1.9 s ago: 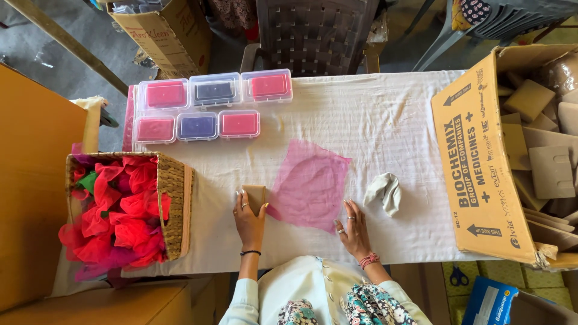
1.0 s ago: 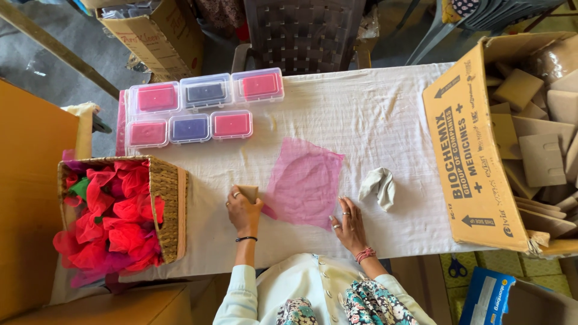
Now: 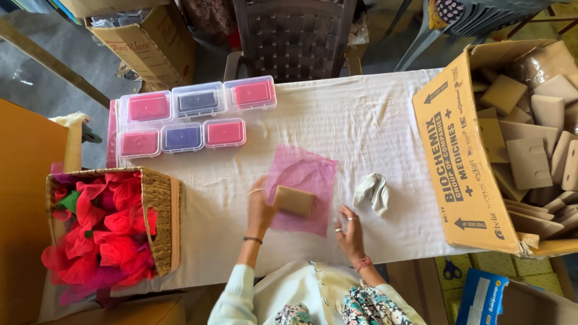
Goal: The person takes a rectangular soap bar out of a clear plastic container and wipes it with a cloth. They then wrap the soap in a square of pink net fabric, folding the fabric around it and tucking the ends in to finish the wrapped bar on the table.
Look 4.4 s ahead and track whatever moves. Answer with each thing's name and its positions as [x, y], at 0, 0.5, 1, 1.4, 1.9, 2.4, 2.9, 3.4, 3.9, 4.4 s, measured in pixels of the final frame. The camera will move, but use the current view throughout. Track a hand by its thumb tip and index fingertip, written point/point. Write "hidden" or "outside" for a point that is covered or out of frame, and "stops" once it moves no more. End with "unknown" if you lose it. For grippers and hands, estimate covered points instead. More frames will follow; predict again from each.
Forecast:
left hand: [281, 196]/[265, 177] [263, 212]/[259, 214] [267, 232]/[261, 233] [262, 214]/[259, 211] [292, 220]/[280, 191] [287, 237]/[286, 236] [283, 242]/[284, 242] [283, 228]/[281, 224] [277, 197]/[275, 194] [305, 208]/[301, 191]
right hand: [337, 221]/[342, 206] [318, 223]/[322, 222] [338, 226]/[340, 223] [339, 210]/[338, 204] [313, 204]/[311, 196] [300, 223]/[294, 196] [301, 215]/[295, 189] [298, 243]/[302, 209] [321, 192]/[321, 191] [325, 189]/[326, 188]

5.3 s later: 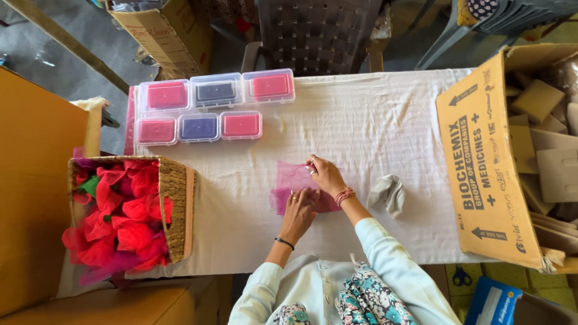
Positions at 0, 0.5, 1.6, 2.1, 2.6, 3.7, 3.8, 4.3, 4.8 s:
tan rectangular soap bar: [307, 200] [311, 201] [314, 205] [315, 208] [319, 213] stops
pink net fabric square: [303, 190] [310, 198] [314, 203] [316, 206] [319, 213] stops
left hand: [315, 214]/[318, 190] [316, 214]/[310, 202] [305, 219]/[308, 212] [310, 223]/[312, 200] [315, 213]/[319, 206] [288, 213]/[285, 217] [287, 204]/[278, 206] [302, 223]/[296, 223] [298, 220]/[294, 224]
right hand: [309, 166]/[309, 163] [316, 195]/[317, 190] [323, 221]/[315, 206] [326, 223]/[315, 207] [328, 210]/[326, 206] [334, 223]/[326, 209] [335, 223]/[327, 209] [323, 228]/[317, 211] [321, 227]/[317, 214]

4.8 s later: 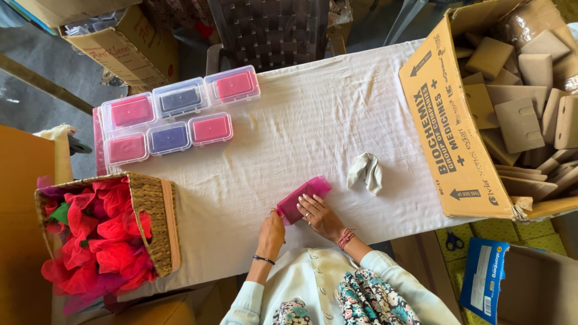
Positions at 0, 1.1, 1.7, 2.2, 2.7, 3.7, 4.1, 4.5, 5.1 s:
tan rectangular soap bar: [299, 204] [300, 202] [298, 200] [299, 202] [299, 202] [298, 199] [298, 201] [297, 198] [290, 180]
pink net fabric square: [302, 201] [305, 198] [304, 197] [300, 201] [299, 202] [298, 199] [298, 200] [298, 196] [290, 180]
left hand: [282, 215]/[279, 219] [287, 211]/[288, 200] [291, 206]/[292, 201] [296, 216]/[293, 204] [296, 217]/[294, 210] [295, 215]/[293, 204] [300, 224]/[295, 203] [296, 207]/[293, 194] [288, 178]/[287, 173]
right hand: [303, 217]/[298, 205] [305, 217]/[296, 201] [308, 218]/[299, 202] [326, 200]/[312, 185] [320, 199]/[317, 194] [308, 203]/[302, 195] [312, 214]/[305, 201] [313, 205]/[302, 193] [296, 185]/[290, 168]

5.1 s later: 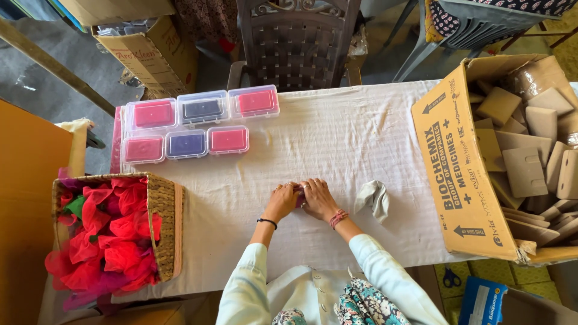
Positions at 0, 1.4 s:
left hand: [297, 193]/[296, 188] [294, 210]/[281, 177]
right hand: [305, 201]/[301, 183] [312, 205]/[309, 174]

